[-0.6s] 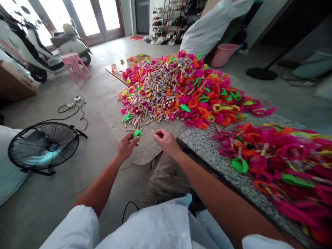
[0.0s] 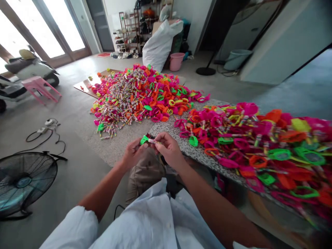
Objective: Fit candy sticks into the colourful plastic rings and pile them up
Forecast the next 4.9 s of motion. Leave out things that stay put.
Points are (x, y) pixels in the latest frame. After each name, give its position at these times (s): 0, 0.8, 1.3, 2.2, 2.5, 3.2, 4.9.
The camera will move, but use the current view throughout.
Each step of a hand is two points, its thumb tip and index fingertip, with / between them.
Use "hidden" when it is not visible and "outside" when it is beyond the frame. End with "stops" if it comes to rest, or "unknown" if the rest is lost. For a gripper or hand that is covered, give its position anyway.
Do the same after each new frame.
green plastic ring: (144, 140) (154, 145) (159, 143) (154, 147) (155, 148) (157, 150) outside
wrapped candy stick: (153, 141) (156, 139) (159, 142) (165, 146) (165, 147) (166, 150) hidden
left hand: (147, 145)/(147, 147) (152, 137)/(155, 143) (159, 153)/(158, 141) (161, 150)/(155, 148) (163, 153)/(158, 148) (164, 155)/(160, 151) unknown
right hand: (154, 144)/(157, 142) (156, 143)/(156, 139) (160, 139)/(161, 139) (167, 146)/(164, 145) (166, 148)/(163, 146) (168, 152)/(162, 150) outside

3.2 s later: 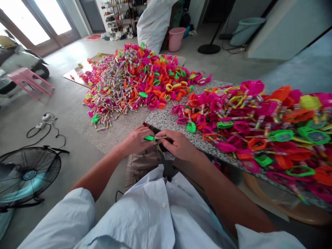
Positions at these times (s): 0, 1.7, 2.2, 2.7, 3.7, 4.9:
green plastic ring: (150, 138) outside hidden hidden hidden hidden
pink plastic ring: hidden hidden hidden hidden (143, 114) (124, 129)
right hand: (161, 140)/(155, 138) outside unknown

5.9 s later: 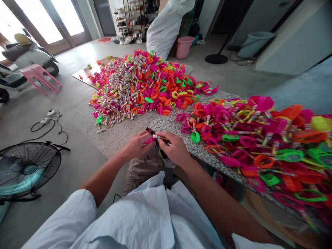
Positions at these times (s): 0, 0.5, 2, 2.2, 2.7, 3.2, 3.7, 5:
pink plastic ring: (149, 140) (151, 142) (155, 147) (166, 144) hidden hidden hidden hidden
wrapped candy stick: (158, 138) (161, 140) (165, 146) (179, 143) hidden hidden hidden hidden
orange plastic ring: hidden hidden hidden hidden hidden hidden (133, 112) (128, 132)
left hand: (154, 143)/(151, 143) (157, 143)/(154, 143) (162, 149)/(159, 150) (166, 147)/(166, 136) (132, 123)/(132, 118) (133, 117)/(132, 109) (133, 115)/(132, 112) (128, 138)/(126, 137)
right hand: (159, 139)/(154, 135) (161, 141)/(156, 138) (164, 148)/(159, 145) (178, 143)/(173, 140) unknown

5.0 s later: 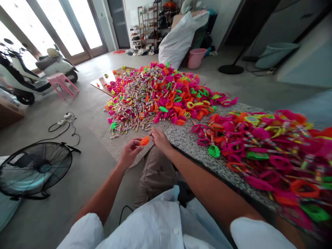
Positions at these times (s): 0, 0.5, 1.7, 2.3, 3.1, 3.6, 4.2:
orange plastic ring: (145, 141) (166, 148) (173, 147) (175, 147) (172, 154) stops
wrapped candy stick: (151, 133) (178, 147) (180, 150) (183, 151) (185, 152) (187, 154) (185, 157)
left hand: (144, 147)/(141, 146) (167, 154)/(166, 151) (174, 155)/(170, 153) (176, 153)/(176, 150) (182, 158)/(175, 155) (181, 158)/(175, 158) (181, 159)/(175, 159)
right hand: (152, 128)/(150, 136) (171, 150)/(167, 144) (182, 146)/(179, 149) (181, 152)/(178, 149) (183, 151)/(180, 150) (183, 155)/(179, 152) (186, 158)/(179, 156)

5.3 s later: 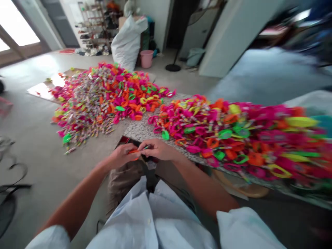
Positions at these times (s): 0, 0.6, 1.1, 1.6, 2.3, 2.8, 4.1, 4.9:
orange plastic ring: hidden hidden hidden (95, 126) (110, 142) (117, 145) (122, 146) (120, 146)
wrapped candy stick: hidden hidden hidden hidden (117, 141) (123, 145) (126, 140) (130, 146)
left hand: (139, 153)/(135, 153) (106, 132)/(104, 128) (103, 120)/(97, 119) (98, 130)/(94, 125) (114, 147)/(112, 144) (114, 144)/(117, 146) (123, 149)/(125, 142) (125, 148)/(122, 146)

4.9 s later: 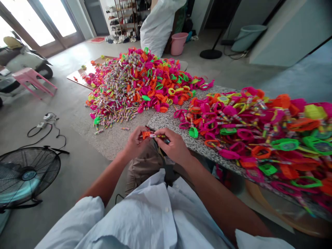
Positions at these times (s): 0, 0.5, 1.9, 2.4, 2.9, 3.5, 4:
orange plastic ring: (146, 135) (147, 137) (153, 141) (154, 141) (152, 145) (153, 143) (159, 139)
wrapped candy stick: (157, 136) (158, 138) (161, 140) (162, 141) (161, 143) (163, 141) (169, 138)
left hand: (151, 138)/(148, 135) (151, 139)/(151, 137) (156, 143)/(156, 141) (158, 144)/(155, 141) (159, 146)/(152, 147) (159, 145)/(157, 140) (160, 144)/(158, 134)
right hand: (156, 138)/(154, 136) (156, 139)/(155, 137) (159, 140)/(159, 139) (160, 141)/(161, 140) (161, 143)/(160, 142) (162, 141)/(162, 140) (167, 136)/(167, 136)

